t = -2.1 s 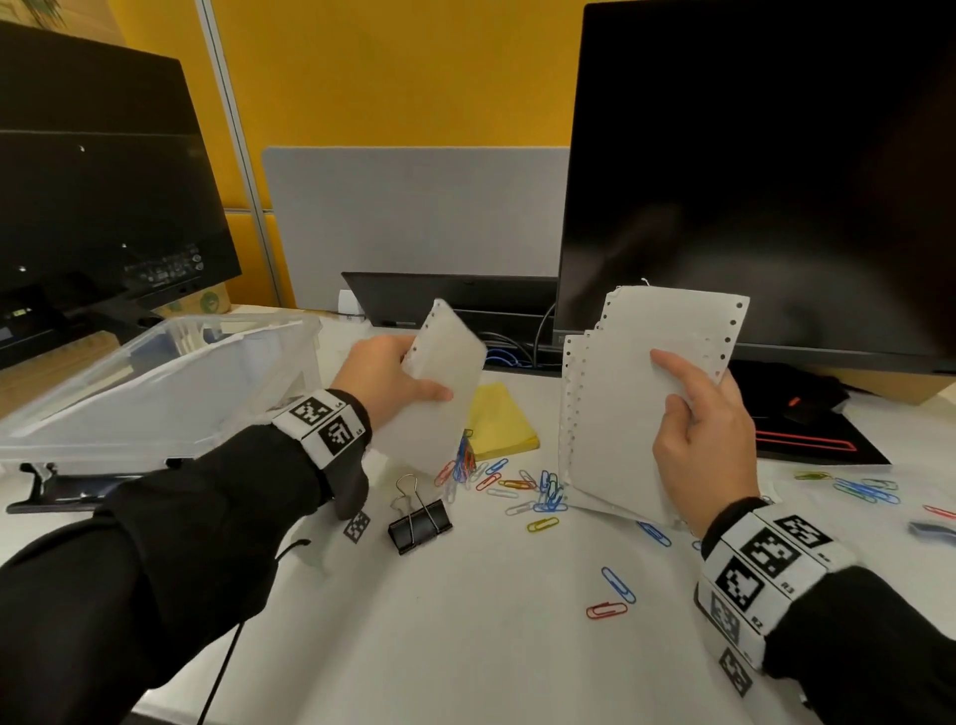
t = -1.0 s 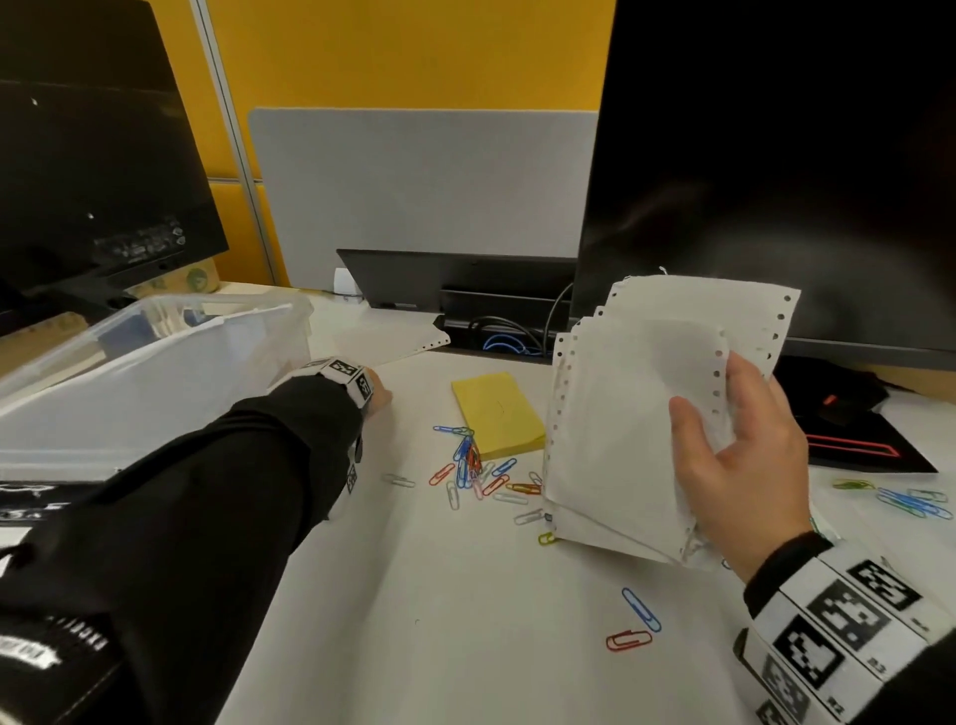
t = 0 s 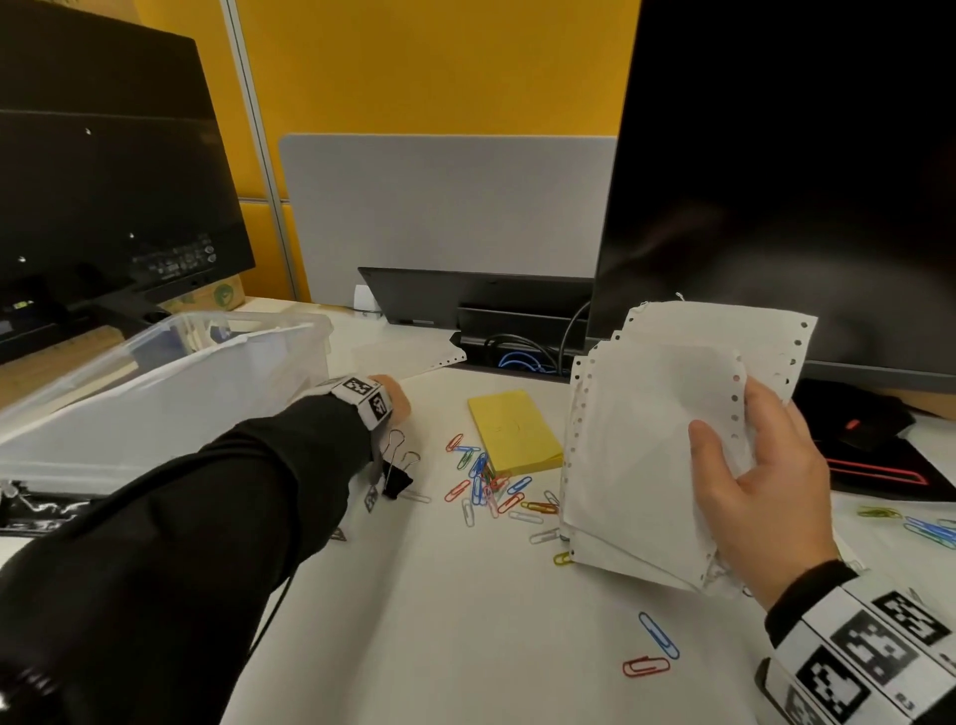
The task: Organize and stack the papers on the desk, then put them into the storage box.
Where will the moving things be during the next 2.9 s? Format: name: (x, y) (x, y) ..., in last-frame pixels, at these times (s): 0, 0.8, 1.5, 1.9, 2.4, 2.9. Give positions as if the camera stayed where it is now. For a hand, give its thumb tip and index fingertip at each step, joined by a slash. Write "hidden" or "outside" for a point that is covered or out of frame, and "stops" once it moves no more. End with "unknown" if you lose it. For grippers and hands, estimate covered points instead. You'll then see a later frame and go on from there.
stack of white perforated papers: (680, 437) (678, 436) (688, 445) (694, 451) (610, 546) (623, 515)
white perforated paper sheet: (654, 456) (653, 453) (683, 455) (700, 453) hidden hidden
white perforated paper sheet: (406, 356) (421, 350) (380, 354) (526, 270) (600, 508) (633, 534)
left hand: (402, 411)/(379, 406) (426, 391)/(403, 371) (420, 406)/(405, 394) (559, 144)/(578, 160) (687, 397)/(721, 349) (562, 479)/(544, 363)
right hand: (694, 423)/(704, 367) (691, 421)/(702, 369) (711, 424)/(802, 327) (743, 410)/(735, 364) (672, 403)/(636, 381) (659, 514)/(660, 446)

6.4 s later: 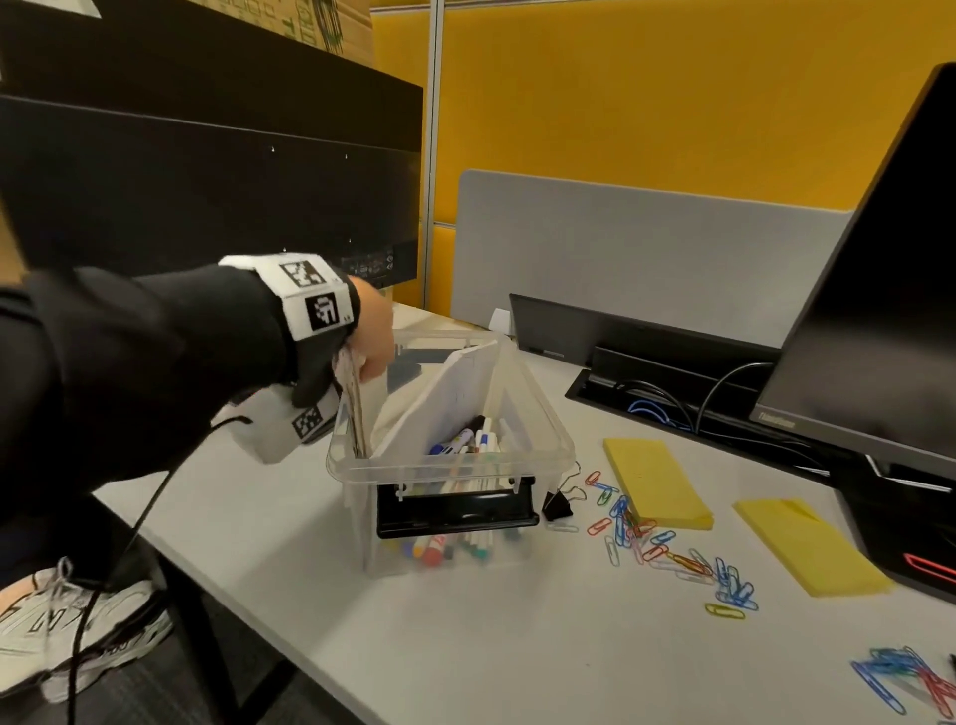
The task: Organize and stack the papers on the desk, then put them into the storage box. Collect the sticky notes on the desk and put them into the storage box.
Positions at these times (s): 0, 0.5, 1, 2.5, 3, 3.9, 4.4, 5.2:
yellow sticky note pad: (656, 481) (656, 481) (656, 481) (670, 490) (682, 517) (764, 434) hidden hidden
yellow sticky note pad with creased top sheet: (811, 546) (811, 546) (811, 546) (779, 542) (788, 539) (802, 456) hidden hidden

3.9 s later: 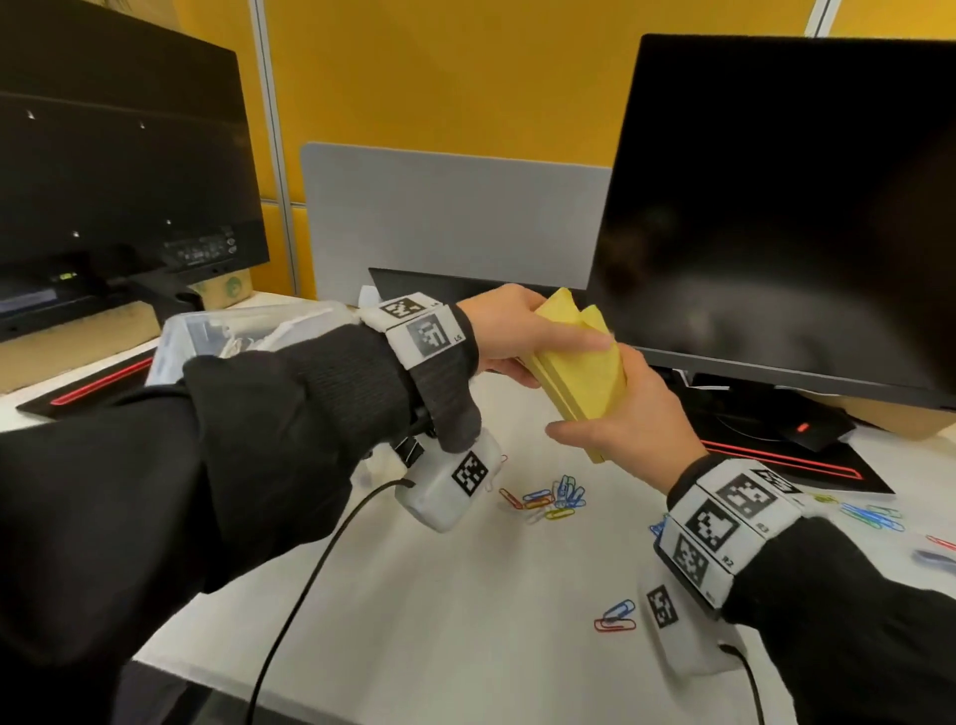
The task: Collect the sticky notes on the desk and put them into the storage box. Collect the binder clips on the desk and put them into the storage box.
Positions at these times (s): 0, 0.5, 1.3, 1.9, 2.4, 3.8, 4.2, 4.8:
yellow sticky note pad: (565, 356) hidden hidden hidden (223, 329) stops
yellow sticky note pad with creased top sheet: (589, 368) hidden hidden hidden (221, 355) stops
large black binder clip: (406, 448) (406, 448) (406, 448) (406, 448) (406, 448) (563, 435) (571, 441) (577, 436)

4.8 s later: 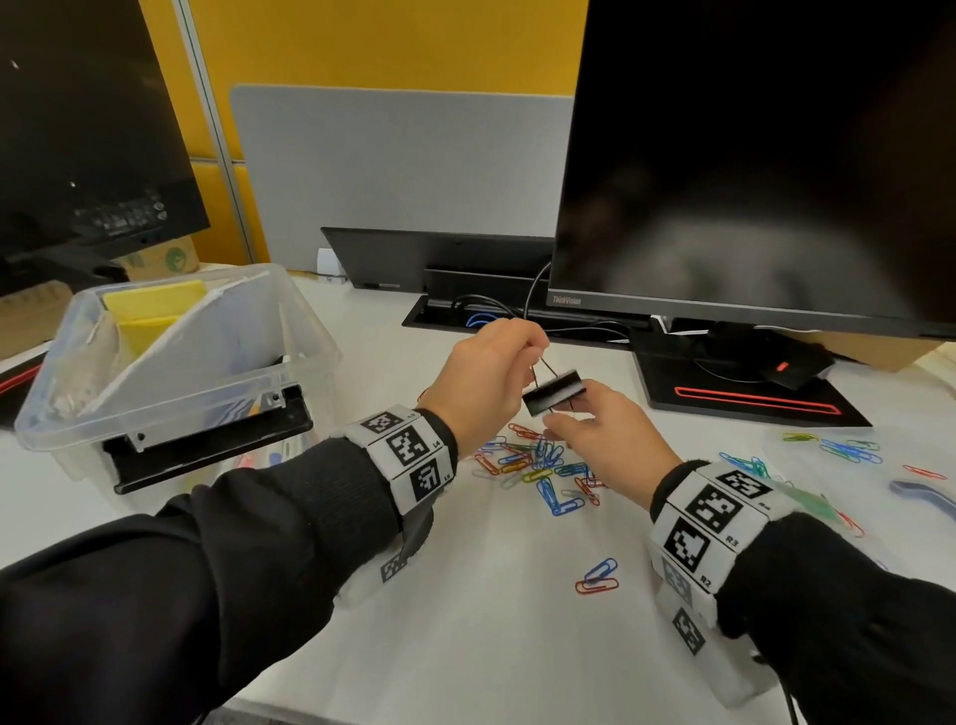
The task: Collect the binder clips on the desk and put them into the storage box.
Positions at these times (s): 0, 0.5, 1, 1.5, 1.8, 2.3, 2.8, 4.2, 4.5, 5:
large black binder clip: (553, 393) (541, 396) (523, 408) (504, 429) (517, 402) (527, 446) (506, 432) (525, 421) (527, 430) (528, 440)
small black binder clip: (612, 465) (612, 465) (612, 465) (612, 465) (598, 464) (543, 412) (523, 386) (529, 407) (526, 413) (523, 427)
left hand: (531, 341)/(542, 333) (537, 347)/(546, 360) (549, 408)/(554, 370) (508, 430)/(533, 380) (514, 404)/(552, 388) (573, 438)/(579, 394) (541, 385)/(530, 390) (523, 357)/(540, 336) (535, 355)/(554, 357) (555, 400)/(540, 396)
right hand: (544, 409)/(548, 385) (559, 398)/(537, 371) (542, 417)/(537, 360) (585, 425)/(599, 390) (607, 453)/(611, 434) (585, 395)/(559, 400) (560, 404)/(540, 420) (548, 398)/(545, 387) (533, 418)/(527, 391) (537, 428)/(529, 403)

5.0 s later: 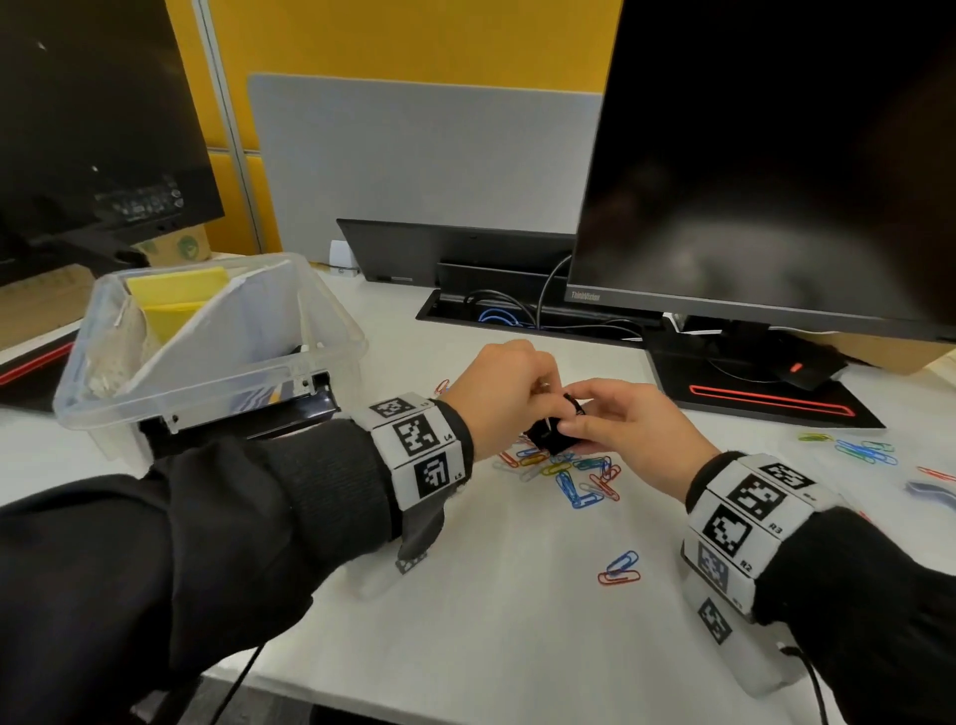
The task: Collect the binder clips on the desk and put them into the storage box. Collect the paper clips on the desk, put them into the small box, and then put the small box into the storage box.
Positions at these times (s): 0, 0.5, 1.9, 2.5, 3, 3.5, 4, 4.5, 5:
pile of colored paper clips: (568, 471) (568, 471) (568, 471) (568, 471) (568, 471) (544, 455) (579, 468) (570, 447) (570, 447)
small clear plastic hinged box: (821, 499) (821, 499) (821, 499) (821, 499) (821, 499) (821, 499) (746, 492) (631, 449) (591, 406)

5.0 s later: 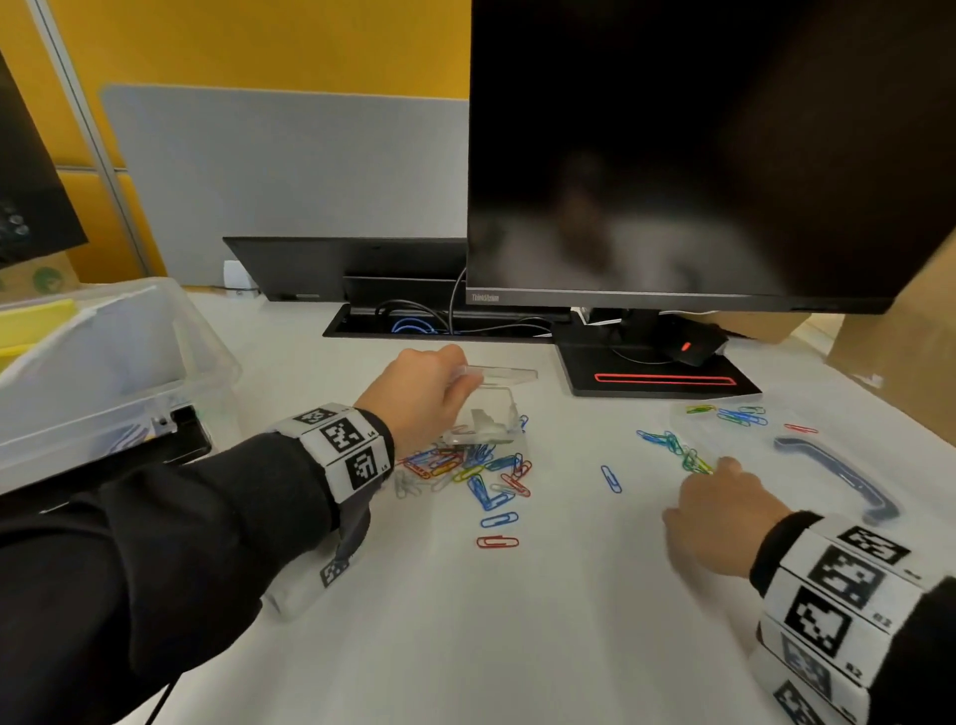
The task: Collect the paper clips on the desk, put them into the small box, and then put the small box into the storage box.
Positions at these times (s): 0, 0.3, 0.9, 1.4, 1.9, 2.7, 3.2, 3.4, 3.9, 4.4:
pile of colored paper clips: (466, 468) (466, 468) (466, 468) (466, 468) (466, 468) (466, 468) (491, 459) (511, 457) (498, 460) (480, 466)
small bunch of mostly blue and green paper clips: (677, 450) (659, 444) (654, 438) (616, 433) (584, 441) (583, 468) (583, 468) (583, 468) hidden hidden
small clear plastic hinged box: (490, 407) (491, 387) (496, 381) (499, 388) (497, 387) (533, 384) (612, 366) (605, 362) (590, 376) (583, 380)
left hand: (481, 367)/(465, 372) (477, 351)/(460, 362) (487, 341)/(470, 347) (493, 350)/(478, 350) (492, 349)/(478, 350) (518, 353)/(515, 367) (520, 449)/(532, 441) (572, 452)/(576, 432) (525, 468)/(531, 457) (512, 471)/(510, 463)
right hand: (669, 502)/(685, 500) (635, 487)/(654, 452) (629, 484)/(637, 466) (640, 482)/(655, 429) (593, 502)/(569, 434) (542, 373)/(533, 371) (624, 367)/(637, 318) (633, 364)/(630, 319) (625, 375)/(609, 326) (615, 381)/(601, 334)

